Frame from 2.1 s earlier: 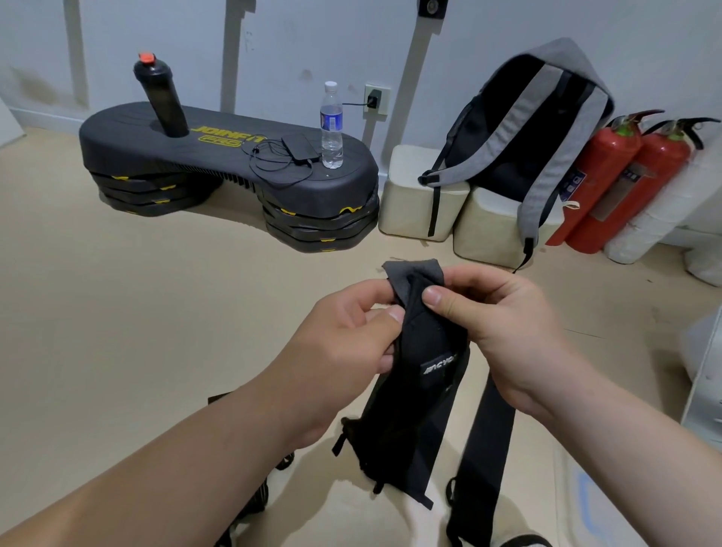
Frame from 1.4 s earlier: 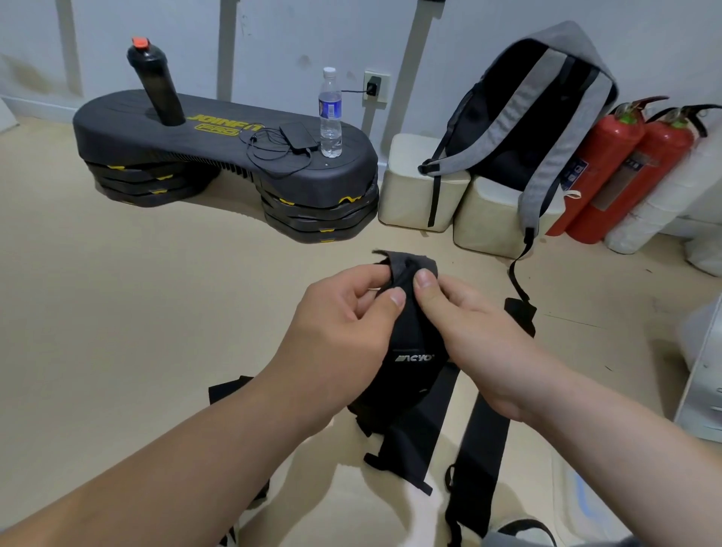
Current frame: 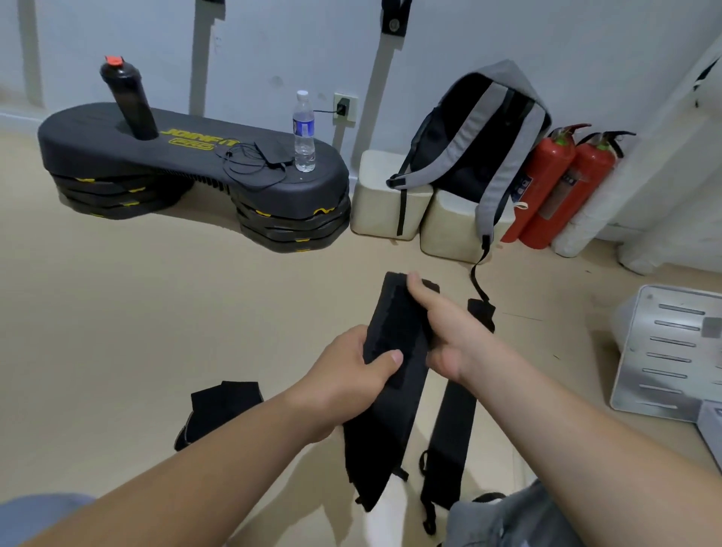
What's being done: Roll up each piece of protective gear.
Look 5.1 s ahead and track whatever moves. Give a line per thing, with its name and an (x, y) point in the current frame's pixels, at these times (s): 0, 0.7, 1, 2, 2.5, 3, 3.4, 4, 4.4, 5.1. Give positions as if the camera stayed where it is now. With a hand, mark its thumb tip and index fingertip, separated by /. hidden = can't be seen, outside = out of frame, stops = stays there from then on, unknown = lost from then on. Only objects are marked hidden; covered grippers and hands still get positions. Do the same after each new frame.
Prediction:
black wrist wraps with white logo patch: (389, 389) (302, 363) (322, 324) (330, 332) (334, 333) stops
black wrist wraps with gray stripes: hidden hidden hidden (203, 430) (241, 449) (241, 451) (237, 410) (245, 407) (232, 405) (225, 406)
black wrist wraps with yellow XUEYING logo: (223, 406) (223, 406) (223, 406) (223, 406) (224, 348) (204, 361) (218, 338) (202, 337) (211, 340) (223, 350)
left hand: (399, 349)/(402, 345) (301, 354)/(305, 347) (312, 328)/(311, 328) (307, 387)/(304, 386) (245, 388)/(232, 389) (222, 415)/(214, 404) (197, 371)/(193, 363) (224, 407)/(222, 373) (249, 422)/(231, 409) (223, 433)/(227, 412)
right hand: (403, 278)/(392, 297) (320, 283)/(322, 278) (336, 295)/(332, 285) (315, 370)/(323, 347) (302, 385)/(310, 364) (252, 400)/(263, 398) (288, 350)/(292, 352) (268, 364)/(267, 371) (280, 345)/(284, 361) (268, 399)/(288, 392)

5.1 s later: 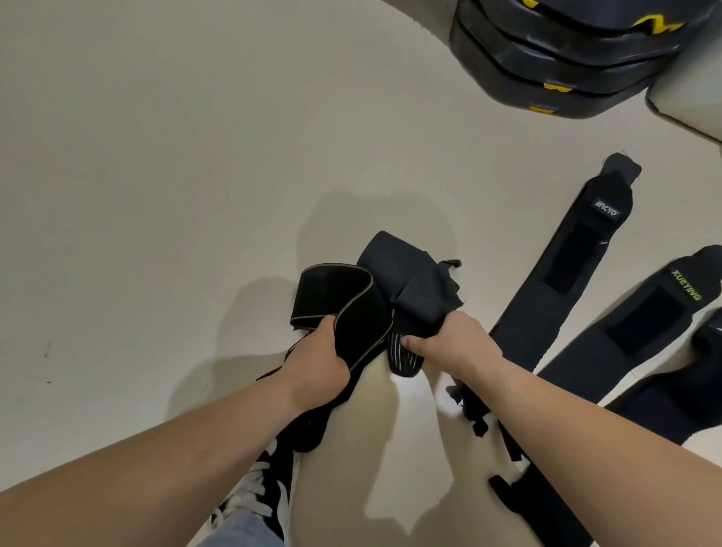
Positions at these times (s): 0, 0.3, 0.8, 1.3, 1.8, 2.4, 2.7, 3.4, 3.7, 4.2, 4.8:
black wrist wraps with gray stripes: (344, 316) (347, 317) (357, 300) (388, 262) hidden hidden hidden hidden hidden hidden hidden
black wrist wraps with yellow XUEYING logo: (408, 282) (401, 272) (399, 252) (311, 403) hidden hidden hidden outside (422, 526) (379, 431) (350, 463)
left hand: (332, 361)/(345, 329) (332, 361)/(347, 334) (332, 309)/(334, 313) (384, 180)/(379, 199) unknown
right hand: (405, 338)/(438, 343) (404, 352)/(413, 331) (402, 312)/(410, 323) (497, 220)/(490, 241) unknown

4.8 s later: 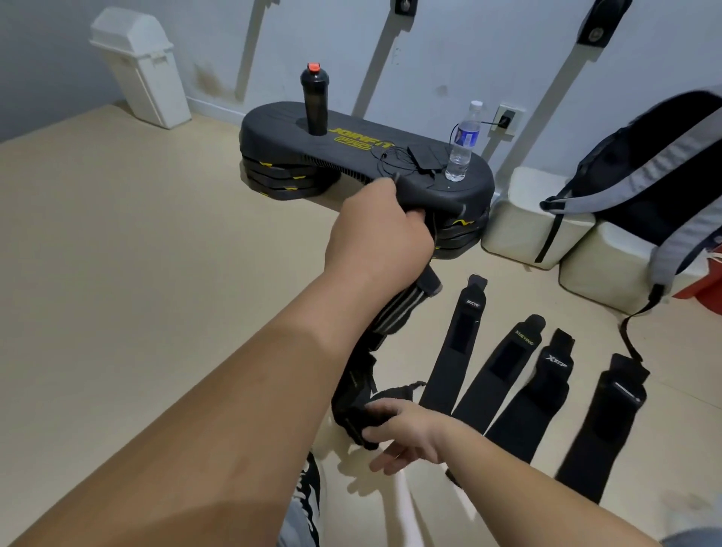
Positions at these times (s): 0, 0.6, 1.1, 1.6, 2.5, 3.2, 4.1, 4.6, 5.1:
black wrist wraps with gray stripes: (406, 288) (431, 303) (402, 292) (434, 312) (574, 346) (591, 332) (565, 344) (561, 351) (544, 327)
black wrist wraps with yellow XUEYING logo: (361, 412) (395, 442) (380, 435) (387, 443) stops
left hand: (411, 202)/(405, 209) (426, 212)/(423, 215) (396, 200)/(389, 208) (445, 252)/(443, 252) (578, 334)/(581, 328) (576, 324)/(605, 298) (600, 282)/(563, 322) (574, 302)/(550, 329) (523, 336)/(528, 340)
right hand: (370, 440)/(365, 417) (382, 376)/(383, 365) (369, 456)/(372, 435) (425, 338)/(415, 334) (615, 291)/(607, 271) (637, 254)/(607, 250) (609, 261)/(564, 246) (572, 284)/(556, 263) (634, 246)/(583, 255)

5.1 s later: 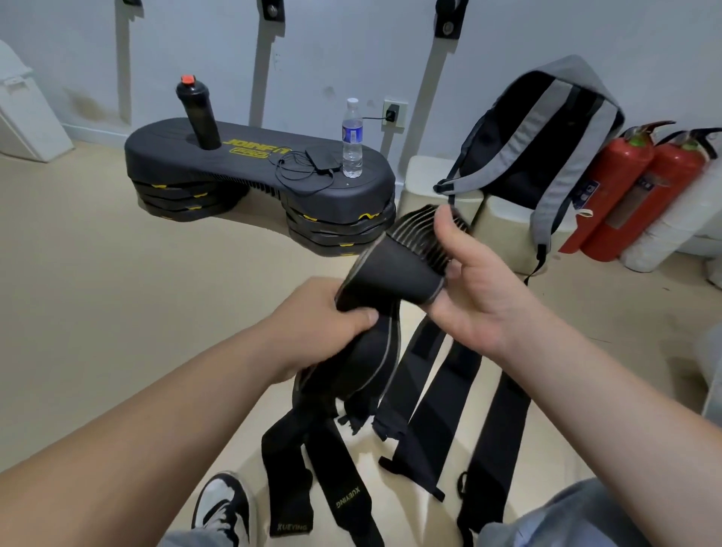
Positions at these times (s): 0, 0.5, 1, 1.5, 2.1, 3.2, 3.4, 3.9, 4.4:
black wrist wraps with gray stripes: (378, 305) (364, 331) (380, 316) (369, 302) (351, 338) (363, 326) (362, 320) (353, 350) (362, 329)
left hand: (370, 317)/(375, 320) (322, 244)/(341, 267) (364, 285)/(368, 288) (317, 302)/(344, 245) (342, 287)/(358, 261) (288, 231)/(285, 258) (329, 250)/(318, 278) (354, 265)/(367, 276) (358, 262)/(366, 268)
right hand: (427, 215)/(392, 231) (365, 313)/(349, 311) (375, 271)/(350, 292) (371, 291)/(379, 301) (380, 277)/(392, 266) (404, 259)/(400, 264) (389, 265)/(380, 271) (378, 262)/(361, 273) (383, 258)/(347, 267)

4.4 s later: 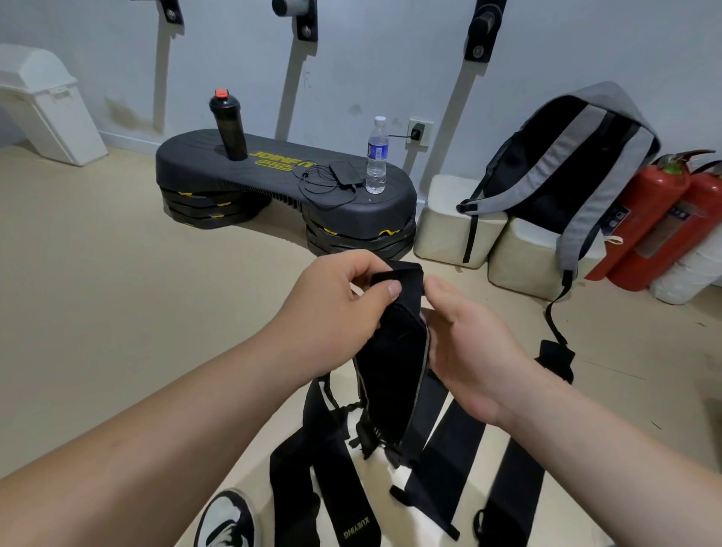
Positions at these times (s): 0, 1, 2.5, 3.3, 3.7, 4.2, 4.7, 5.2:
black wrist wraps with gray stripes: (393, 355) (419, 355) (326, 374) (316, 339) (322, 346) (329, 356) (382, 402) (382, 402)
black wrist wraps with yellow XUEYING logo: (319, 468) (319, 468) (319, 468) (311, 471) (298, 463) (300, 469) (286, 407) (334, 397)
left hand: (392, 284)/(399, 291) (412, 326)/(420, 331) (328, 379)/(338, 377) (329, 435)/(318, 407) (302, 429)/(278, 399) (290, 436)/(278, 441) (289, 376)/(286, 372) (371, 267)/(362, 291)
right hand: (417, 281)/(379, 288) (422, 293)/(412, 279) (362, 361)/(360, 352) (325, 382)/(328, 369) (330, 399)/(340, 401) (337, 417)/(344, 401) (313, 416)/(317, 399) (349, 342)/(337, 340)

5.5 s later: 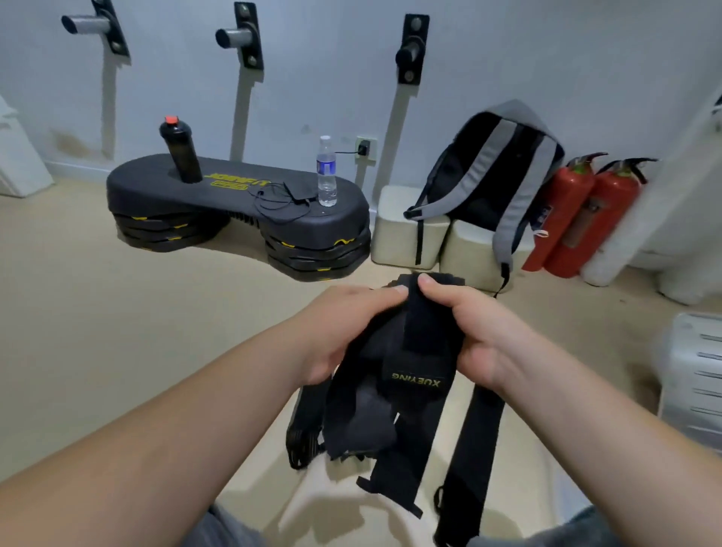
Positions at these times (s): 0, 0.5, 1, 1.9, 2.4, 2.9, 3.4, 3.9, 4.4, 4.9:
black wrist wraps with yellow XUEYING logo: (393, 363) (471, 340) (473, 319) (394, 313) (412, 307) (417, 291) (418, 290) (412, 292) stops
left hand: (409, 297)/(413, 312) (446, 282)/(452, 286) (462, 326)/(443, 325) (400, 278)/(410, 276) (412, 296)/(416, 302) (407, 263)/(419, 268) (405, 272)/(415, 280) (398, 261)/(401, 255) (397, 261)/(400, 258) (396, 261)/(393, 262)
right hand: (413, 284)/(398, 295) (466, 308)/(456, 308) (480, 283)/(468, 288) (439, 307)/(441, 297) (416, 319)/(417, 280) (425, 271)/(409, 300) (447, 267)/(435, 270) (433, 269)/(408, 268) (435, 280)/(410, 264) (426, 276)/(410, 264)

